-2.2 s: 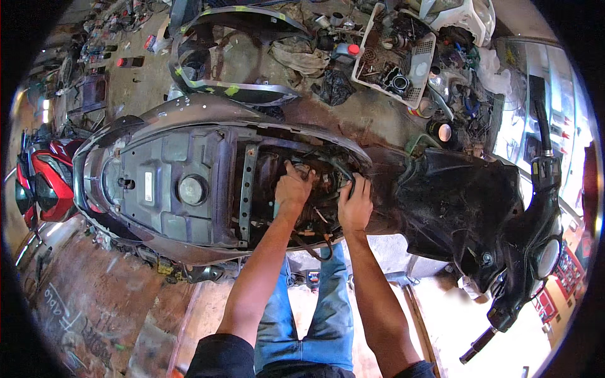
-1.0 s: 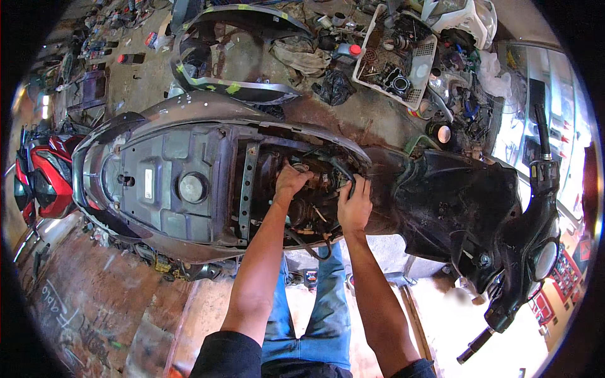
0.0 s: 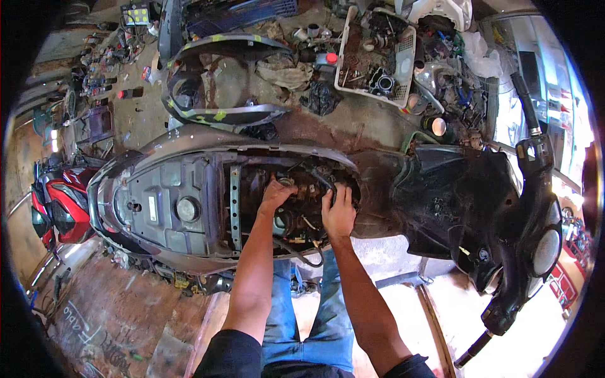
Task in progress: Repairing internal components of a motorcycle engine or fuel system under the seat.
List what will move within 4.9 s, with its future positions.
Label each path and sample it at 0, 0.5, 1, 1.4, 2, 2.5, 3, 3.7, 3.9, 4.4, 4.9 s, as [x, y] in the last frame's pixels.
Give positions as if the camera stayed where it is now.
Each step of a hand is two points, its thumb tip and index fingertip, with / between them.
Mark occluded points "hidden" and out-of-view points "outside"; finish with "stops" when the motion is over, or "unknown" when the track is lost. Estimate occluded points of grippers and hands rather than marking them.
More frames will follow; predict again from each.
left hand: [298, 186]/[288, 184] [290, 192]/[263, 172] [282, 191]/[272, 185] [282, 189]/[275, 187] [287, 187]/[282, 185] [285, 187]/[281, 188] [276, 183]/[279, 188] [286, 183]/[283, 181] [279, 185]/[274, 185] stops
right hand: [330, 192]/[337, 186] [322, 190]/[329, 184] [330, 191]/[336, 182] [332, 191]/[340, 182] [334, 191]/[341, 183] [335, 188]/[341, 181] [345, 183]/[342, 181] [345, 170]/[341, 167] [313, 187]/[312, 179] [285, 180]/[291, 172] [274, 174]/[283, 172]

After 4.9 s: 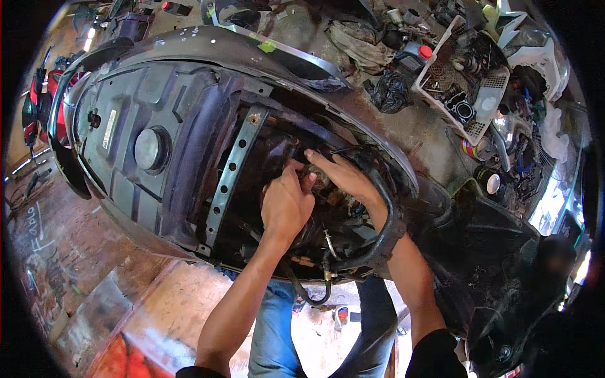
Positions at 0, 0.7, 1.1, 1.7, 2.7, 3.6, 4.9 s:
metal carburetor with round cap: [309, 179] [320, 176] [314, 177] [313, 179] [310, 180] [319, 175] [322, 190]
left hand: [308, 175]/[299, 169] [313, 176]/[299, 171] [311, 177]/[294, 170] [312, 168]/[297, 177] [303, 173]/[296, 182] [312, 177]/[301, 178] [315, 190]/[300, 188]
right hand: [310, 155]/[319, 158] [310, 149]/[305, 156] [305, 158]/[309, 158] [306, 153]/[307, 169] [305, 158]/[309, 169] [310, 154]/[321, 162] [340, 212]/[346, 181]

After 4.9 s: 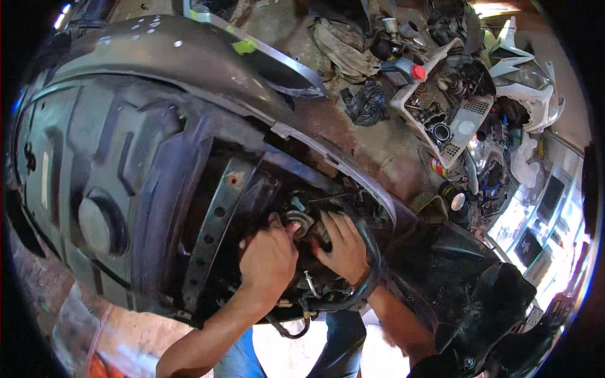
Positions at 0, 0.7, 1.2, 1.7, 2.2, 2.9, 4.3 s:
metal carburetor with round cap: [299, 224] [292, 226] [297, 216] [299, 211] [312, 209] [310, 206] [298, 197]
left hand: [294, 229]/[276, 222] [286, 230]/[271, 221] [291, 218]/[273, 216] [293, 212]/[277, 217] [306, 211]/[292, 215] [306, 213]/[293, 220] [302, 193]/[280, 205]
right hand: [315, 244]/[324, 213] [310, 246]/[318, 213] [308, 234]/[319, 203] [355, 255]/[358, 235] [339, 207]/[336, 204] [298, 181]/[311, 187] [294, 166]/[290, 186]

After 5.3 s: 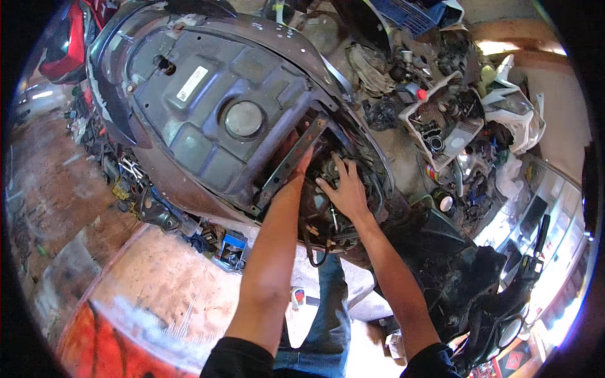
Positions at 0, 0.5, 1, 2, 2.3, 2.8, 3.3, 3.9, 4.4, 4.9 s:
left hand: [309, 134]/[295, 119] [311, 131]/[294, 125] [305, 136]/[288, 122] [311, 130]/[298, 122] [313, 133]/[298, 118] [313, 134]/[304, 120] [319, 125]/[302, 111] [315, 126]/[299, 115] [328, 146]/[314, 128] [317, 178]/[316, 174]
right hand: [322, 180]/[337, 155] [322, 162]/[335, 154] [325, 159]/[326, 151] [349, 176]/[346, 158] [328, 171]/[338, 154] [319, 173]/[338, 162] [325, 163]/[334, 153] [320, 161]/[330, 159] [323, 164]/[339, 159] [324, 164]/[334, 159]

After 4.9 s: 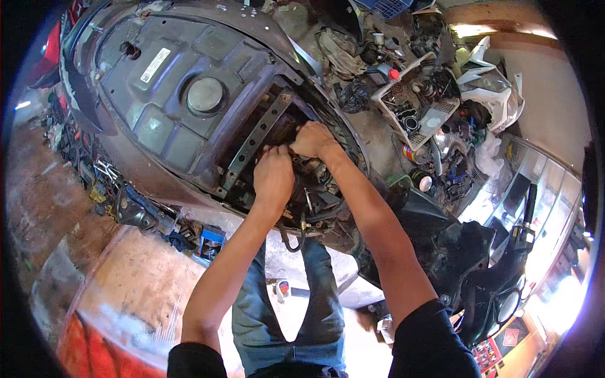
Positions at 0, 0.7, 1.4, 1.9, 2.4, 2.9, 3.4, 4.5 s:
left hand: [285, 157]/[284, 154] [288, 152]/[287, 158] [285, 151]/[286, 155] [283, 149]/[282, 154] [274, 152]/[271, 155] [307, 133]/[302, 128] [314, 132]/[296, 140] [313, 146]/[306, 150]
right hand: [293, 145]/[304, 140] [290, 142]/[301, 140] [293, 141]/[297, 140] [292, 146]/[294, 142] [323, 138]/[317, 130] [360, 184]/[350, 186] [358, 186]/[348, 190] [357, 193]/[346, 197]

